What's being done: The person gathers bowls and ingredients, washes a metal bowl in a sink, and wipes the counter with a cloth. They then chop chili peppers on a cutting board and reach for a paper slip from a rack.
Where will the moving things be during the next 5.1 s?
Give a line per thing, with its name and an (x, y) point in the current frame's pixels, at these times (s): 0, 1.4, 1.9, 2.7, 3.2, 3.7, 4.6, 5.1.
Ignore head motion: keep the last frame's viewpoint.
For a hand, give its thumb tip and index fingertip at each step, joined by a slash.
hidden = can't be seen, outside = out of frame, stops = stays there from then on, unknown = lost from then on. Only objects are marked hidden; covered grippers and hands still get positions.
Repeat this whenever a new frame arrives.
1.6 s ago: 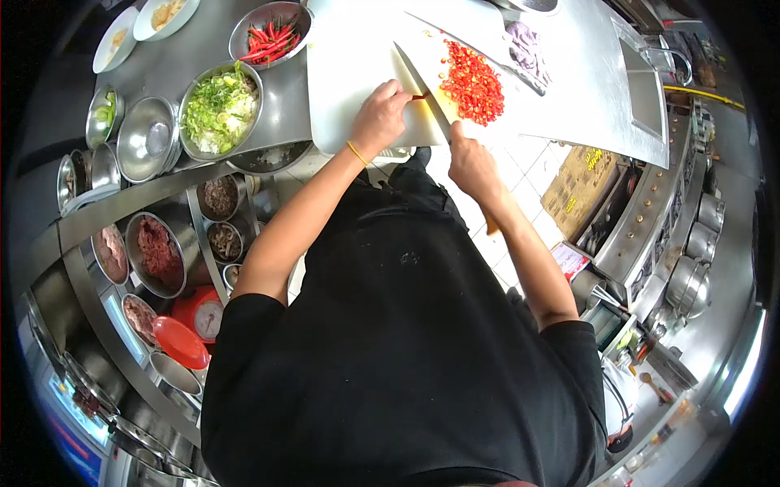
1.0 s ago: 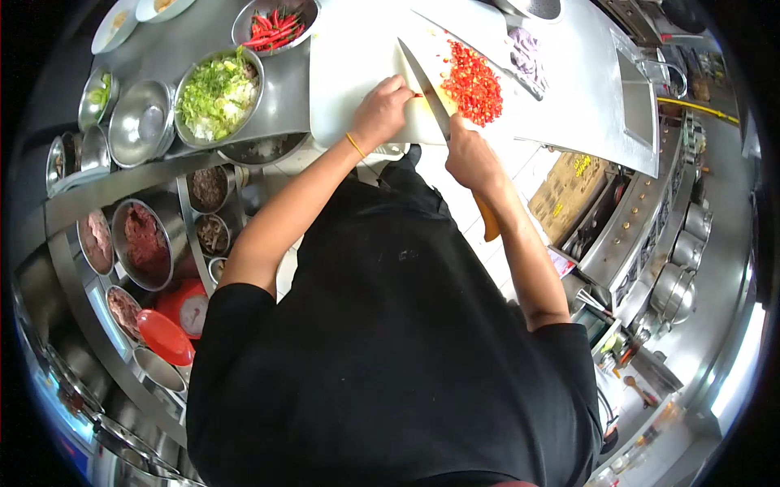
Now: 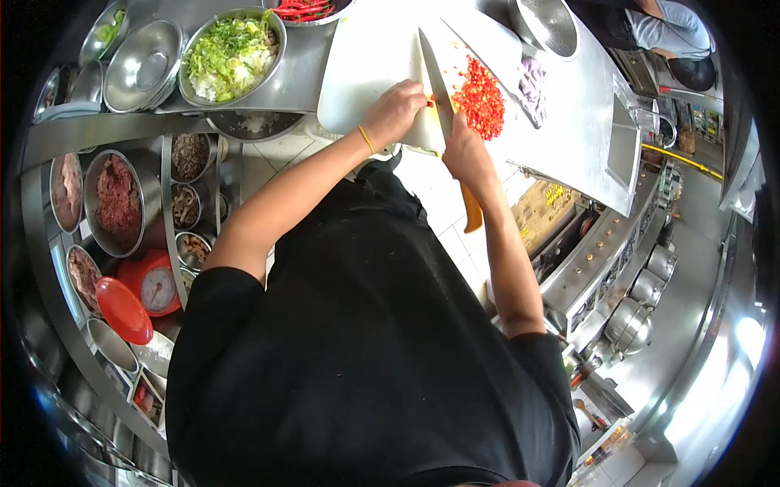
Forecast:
long knife with orange handle: (444, 108) (434, 97) (430, 97) (450, 97) (451, 100) (459, 100) (444, 96) (448, 104)
red chili pepper: hidden hidden hidden hidden hidden (423, 69) (426, 103) (427, 106)
left hand: (419, 101)/(426, 102) (420, 100)/(428, 96) (419, 97)/(425, 91) (394, 58)/(407, 51) (319, 1)/outside (409, 64)/(411, 59) (415, 99)/(416, 100) (415, 99)/(416, 103)
right hand: (449, 134)/(457, 124) (439, 133)/(446, 115) (434, 132)/(441, 118) (450, 125)/(464, 110) (453, 128)/(462, 115) (466, 126)/(472, 111) (453, 123)/(456, 112) (454, 123)/(458, 110)

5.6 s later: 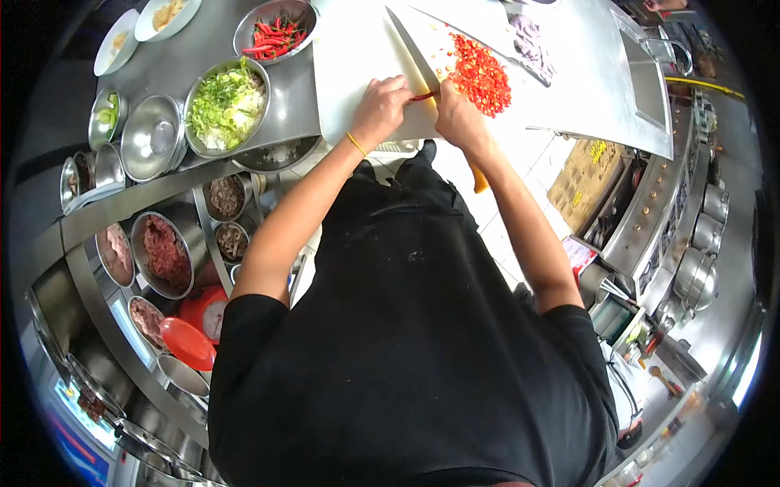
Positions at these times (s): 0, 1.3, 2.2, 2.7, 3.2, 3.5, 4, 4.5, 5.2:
long knife with orange handle: (431, 83) (422, 82) (414, 78) (413, 78) (444, 78) (446, 84) (453, 89) (439, 87) (457, 93)
red chili pepper: hidden hidden hidden hidden hidden hidden hidden (274, 9) (403, 107)
left hand: (407, 94)/(413, 95) (405, 97)/(408, 100) (404, 100)/(407, 96) (405, 98)/(409, 96) (366, 66)/(368, 65) (262, 26)/(263, 25) (284, 26)/(286, 23) (274, 5)/(272, 2) (394, 111)/(392, 108)
right hand: (446, 107)/(448, 93) (435, 110)/(438, 95) (421, 108)/(430, 97) (418, 106)/(428, 98) (448, 104)/(454, 87) (448, 102)/(459, 92) (461, 109)/(467, 95) (449, 106)/(451, 96) (470, 111)/(469, 95)

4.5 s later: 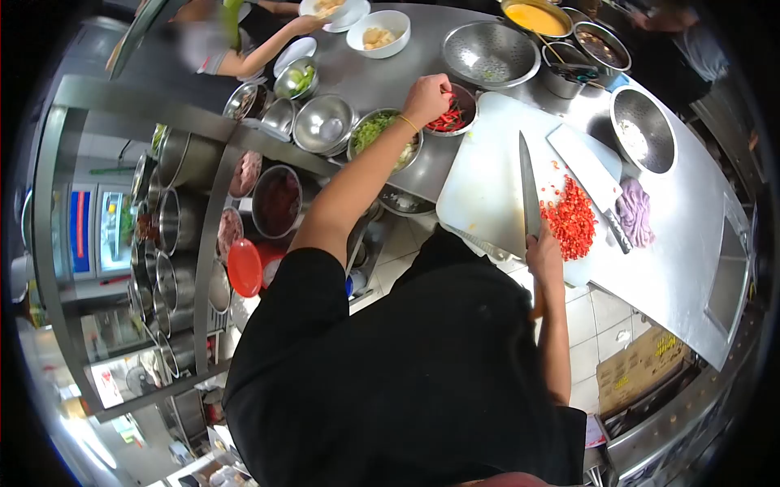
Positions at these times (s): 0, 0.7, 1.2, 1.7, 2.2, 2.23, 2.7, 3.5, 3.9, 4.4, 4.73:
long knife with orange handle: (533, 215) (545, 227) (544, 217) (538, 216) (532, 207) (532, 208) (533, 213) (527, 206) (528, 209) (526, 223) (524, 223)
red chili pepper: (448, 95) (501, 217) (512, 215) stops
left hand: (449, 92)/(449, 89) (494, 218)/(493, 214) (501, 209)/(502, 208) (500, 208)/(502, 207) (504, 208)/(507, 209) (504, 209)/(507, 209) (505, 207)/(507, 208) stops
right hand: (532, 233)/(538, 226) (548, 245)/(554, 233) (550, 238)/(555, 225) (540, 238)/(549, 225) (532, 233)/(541, 222) (533, 234)/(542, 222) (533, 232)/(540, 221) (526, 231)/(535, 221) (534, 230)/(540, 221) (521, 239)/(530, 228) (520, 245)/(529, 234)

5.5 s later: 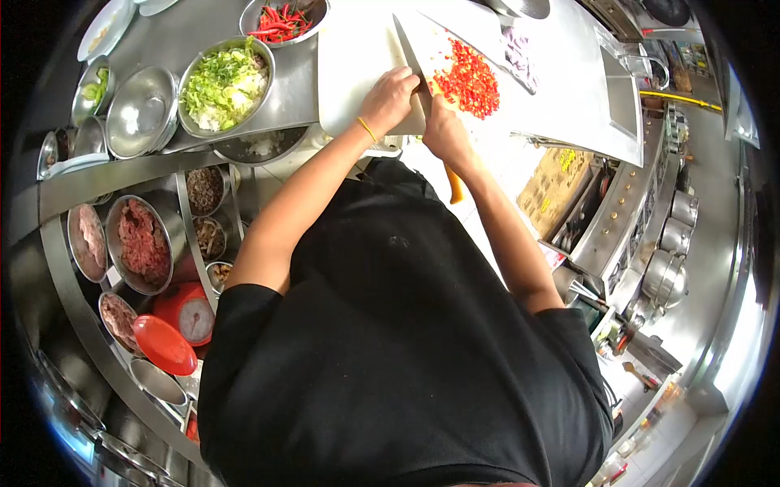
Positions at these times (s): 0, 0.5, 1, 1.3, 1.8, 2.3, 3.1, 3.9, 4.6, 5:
long knife with orange handle: (423, 90) (430, 96) (439, 103) (445, 108) (456, 117) (467, 125) (459, 129) (446, 117) (445, 114) (441, 99)
red chili pepper: hidden hidden hidden outside (412, 93) (429, 98) (423, 95) stops
left hand: (410, 85)/(412, 87) (338, 12)/(344, 10) (279, 17)/(282, 13) (301, 3)/outside (410, 94)/(411, 90) (420, 96)/(423, 95) (409, 90)/(413, 89) (415, 91)/(419, 92) stops
right hand: (434, 116)/(437, 106) (437, 115)/(444, 106) (446, 122)/(450, 115) (456, 123)/(457, 112) (471, 139)/(469, 125) (485, 148)/(481, 134) (475, 150)/(474, 138) (457, 138)/(457, 119) (454, 135)/(454, 124) (452, 122)/(453, 109)

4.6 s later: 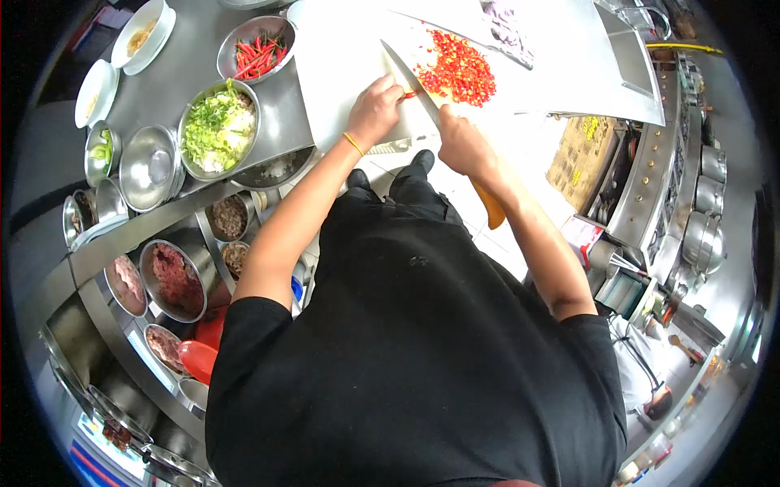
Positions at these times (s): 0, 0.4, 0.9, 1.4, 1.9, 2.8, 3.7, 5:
long knife with orange handle: (434, 112) (428, 97) (437, 98) (422, 97) (421, 90) (412, 88) (441, 108) (439, 103)
left hand: (401, 94)/(400, 95) (402, 93)/(404, 93) (395, 95)/(397, 95) (401, 84)/(403, 83) (401, 86)/(403, 85) (399, 87)/(403, 87) (258, 50)/(258, 49) (387, 96)/(396, 88)
right hand: (448, 131)/(445, 120) (443, 118)/(442, 104) (452, 111)/(453, 101) (442, 123)/(440, 112) (435, 109)/(435, 100) (420, 109)/(424, 96) (450, 121)/(450, 107) (459, 122)/(458, 111)

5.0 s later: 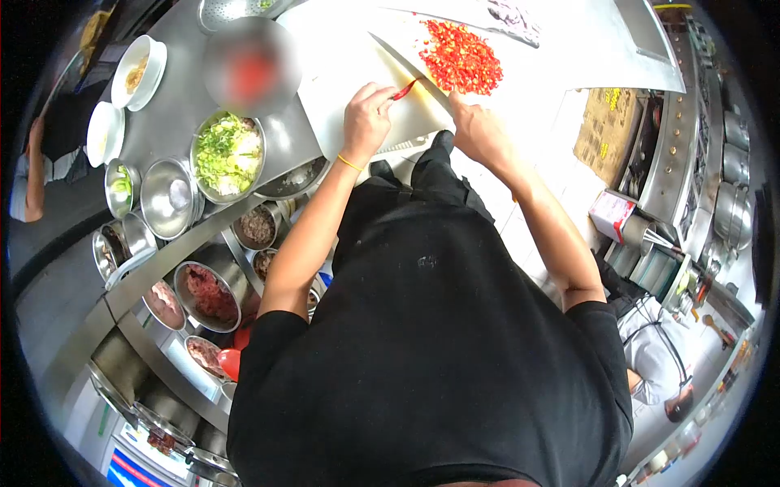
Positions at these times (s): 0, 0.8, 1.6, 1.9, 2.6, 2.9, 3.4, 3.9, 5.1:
long knife with orange handle: (441, 99) (419, 82) (423, 87) (426, 92) (412, 86) (408, 86) (412, 87) (400, 84) (429, 81)
left hand: (387, 98)/(394, 90) (390, 98)/(400, 91) (392, 98)/(396, 98) (392, 99)/(395, 99) (390, 103)/(394, 103) (390, 104)/(397, 102) (395, 103)/(399, 101) (391, 104)/(397, 99) (247, 63)/(248, 58)
right hand: (465, 116)/(462, 105) (439, 95)/(437, 85) (439, 100)/(438, 89) (440, 103)/(439, 93) (434, 105)/(432, 90) (430, 103)/(430, 92) (428, 107)/(427, 93) (418, 110)/(419, 99) (444, 101)/(448, 83)

